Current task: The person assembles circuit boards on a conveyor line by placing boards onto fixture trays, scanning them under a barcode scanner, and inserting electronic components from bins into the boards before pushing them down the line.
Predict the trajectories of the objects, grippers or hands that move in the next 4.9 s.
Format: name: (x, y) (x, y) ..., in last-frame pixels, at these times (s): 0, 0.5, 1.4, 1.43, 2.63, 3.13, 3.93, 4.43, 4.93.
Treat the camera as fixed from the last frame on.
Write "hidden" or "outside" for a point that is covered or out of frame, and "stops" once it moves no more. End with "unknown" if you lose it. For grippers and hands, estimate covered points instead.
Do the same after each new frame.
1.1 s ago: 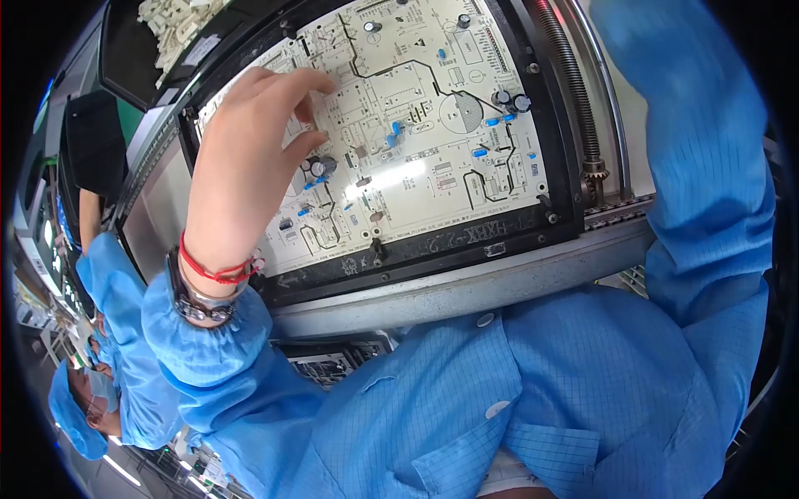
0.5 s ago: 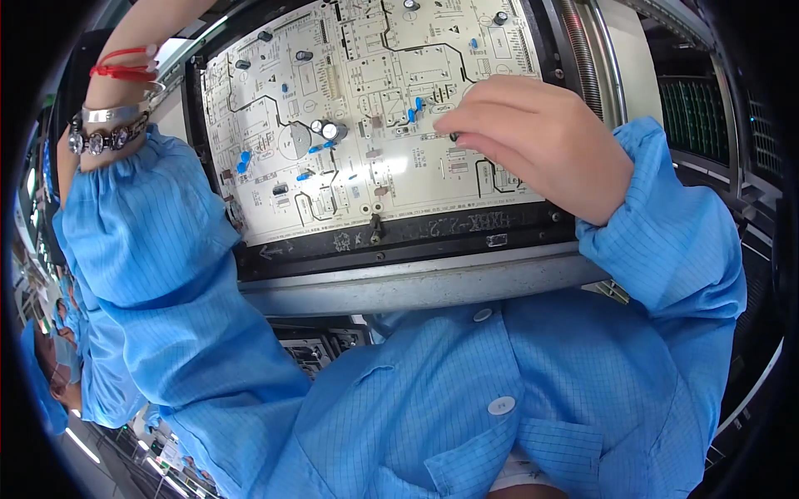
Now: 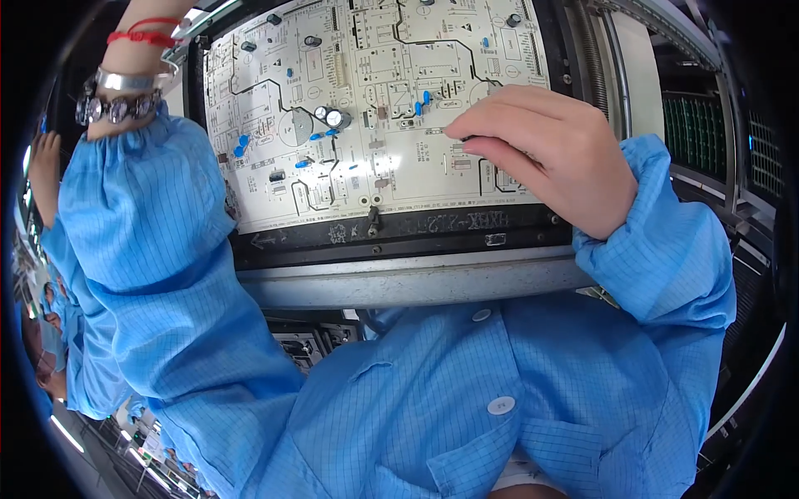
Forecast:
white plastic connector: hidden hidden outside outside hidden (595, 70) (582, 68) stops
empty black fixture tray: (295, 349) (295, 349) (295, 349) (295, 349) (295, 349) (295, 349) (295, 349) (288, 352) (262, 340)

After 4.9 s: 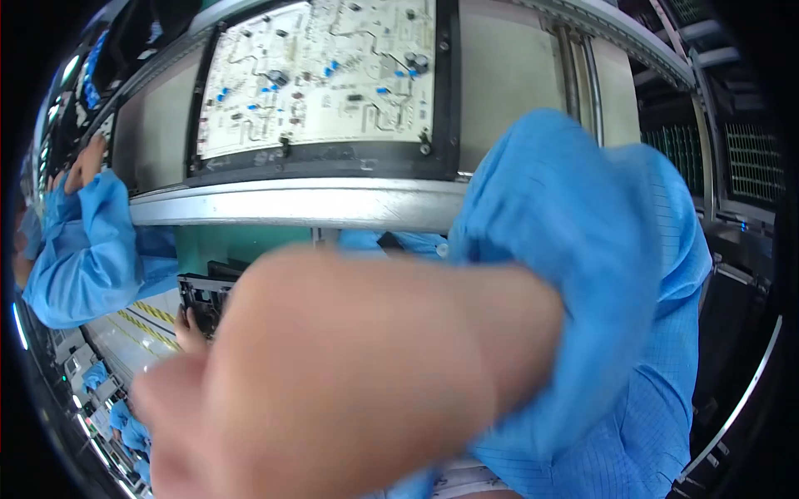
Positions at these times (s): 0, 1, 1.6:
empty black fixture tray: (212, 307) (396, 97) (600, 133)

